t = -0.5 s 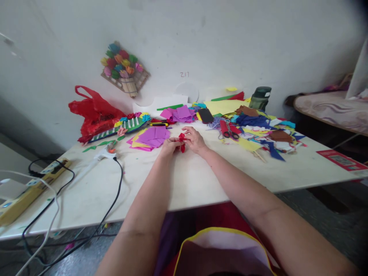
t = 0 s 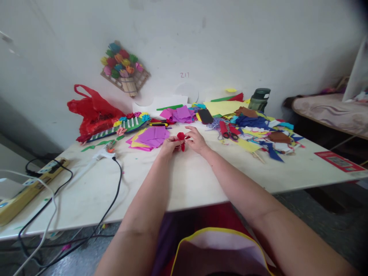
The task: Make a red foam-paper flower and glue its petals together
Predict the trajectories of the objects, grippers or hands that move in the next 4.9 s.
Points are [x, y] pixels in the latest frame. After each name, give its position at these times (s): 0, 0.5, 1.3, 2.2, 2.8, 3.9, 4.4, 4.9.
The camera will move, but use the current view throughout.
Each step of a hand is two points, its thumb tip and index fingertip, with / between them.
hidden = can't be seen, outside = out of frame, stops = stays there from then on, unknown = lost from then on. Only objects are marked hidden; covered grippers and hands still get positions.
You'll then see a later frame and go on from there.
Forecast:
left hand: [185, 142]/[181, 141] [182, 137]/[178, 137] [180, 131]/[182, 137] [185, 141]/[181, 139] [187, 143]/[182, 139] stops
right hand: [187, 140]/[183, 139] [185, 136]/[186, 134] [188, 136]/[188, 133] [188, 138]/[185, 133] [188, 138]/[183, 134] [189, 135]/[187, 135] stops

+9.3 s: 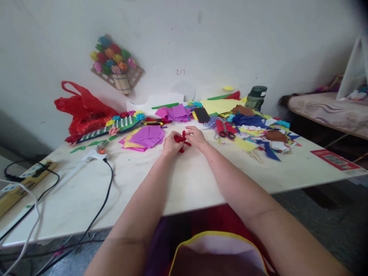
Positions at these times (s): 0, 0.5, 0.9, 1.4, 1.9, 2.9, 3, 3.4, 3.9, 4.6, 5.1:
red foam-paper flower: [182, 140] [182, 140] [182, 140] [181, 141] [181, 140] [181, 142] [181, 142] [180, 143] [178, 148] stops
left hand: [182, 143]/[181, 137] [182, 142]/[180, 137] [181, 143]/[179, 136] [182, 144]/[181, 137] [181, 143]/[181, 138] [182, 144]/[180, 133] [182, 144]/[180, 134] [180, 141]/[177, 131] [178, 138]/[176, 141] stops
right hand: [186, 136]/[184, 137] [185, 137]/[185, 138] [185, 139]/[183, 138] [184, 139]/[184, 140] [184, 139]/[183, 140] [182, 141]/[183, 142] [182, 141]/[183, 142] [182, 140]/[182, 142] [181, 144]/[180, 145] stops

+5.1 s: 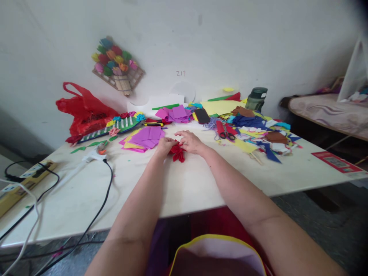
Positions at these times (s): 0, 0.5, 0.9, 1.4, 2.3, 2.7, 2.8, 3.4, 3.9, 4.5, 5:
red foam-paper flower: [177, 151] [180, 145] [179, 144] [179, 144] [179, 144] [178, 144] [178, 145] [181, 145] [182, 148] stops
left hand: [179, 143]/[177, 144] [183, 141]/[180, 134] [183, 146]/[180, 141] [183, 145]/[181, 142] [181, 144]/[180, 141] [179, 144]/[178, 141] [180, 145]/[179, 141] [182, 146]/[181, 143] [184, 148]/[182, 144] [185, 147]/[183, 145] [188, 146]/[184, 145]
right hand: [180, 146]/[179, 148] [183, 140]/[181, 142] [182, 141]/[181, 143] [181, 141]/[181, 143] [182, 141]/[180, 144] [182, 142]/[178, 144] [182, 142]/[178, 144] [184, 137]/[182, 137] [183, 142]/[183, 144] [183, 142]/[189, 144] [183, 141]/[189, 144]

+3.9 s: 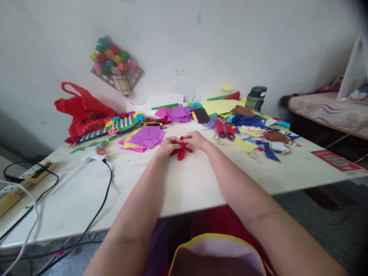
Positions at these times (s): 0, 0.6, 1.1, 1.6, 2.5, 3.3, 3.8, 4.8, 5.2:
red foam-paper flower: [182, 147] [183, 148] [183, 148] [184, 148] [179, 142] [179, 142] [179, 142] stops
left hand: [183, 147]/[182, 143] [184, 147]/[183, 144] [188, 146]/[183, 144] [187, 146]/[183, 144] [181, 146]/[180, 140] [182, 146]/[180, 140] [181, 145]/[180, 140] [179, 140]/[175, 136] [181, 139]/[175, 136]
right hand: [183, 142]/[183, 143] [182, 141]/[189, 144] [182, 141]/[189, 143] [183, 141]/[188, 143] [183, 141]/[180, 140] [184, 140]/[181, 141] [184, 140]/[182, 142] [184, 137]/[179, 132] [182, 137]/[182, 137]

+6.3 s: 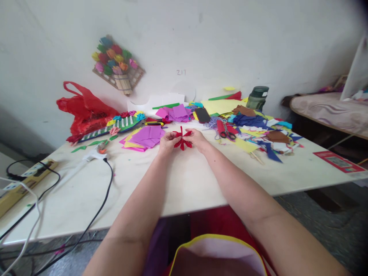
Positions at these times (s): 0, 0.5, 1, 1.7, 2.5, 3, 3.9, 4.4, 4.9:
left hand: [182, 137]/[178, 136] [178, 132]/[175, 136] [177, 132]/[174, 137] [182, 136]/[178, 138] [183, 145]/[181, 143] [185, 146]/[183, 147] [184, 147]/[184, 146] [180, 140]/[180, 140] [180, 141]/[180, 140]
right hand: [182, 137]/[184, 130] [183, 139]/[183, 129] [183, 137]/[184, 129] [184, 138]/[185, 130] [186, 140]/[183, 130] [186, 143]/[180, 126] [186, 143]/[185, 142] [183, 140]/[178, 136] [182, 139]/[178, 138]

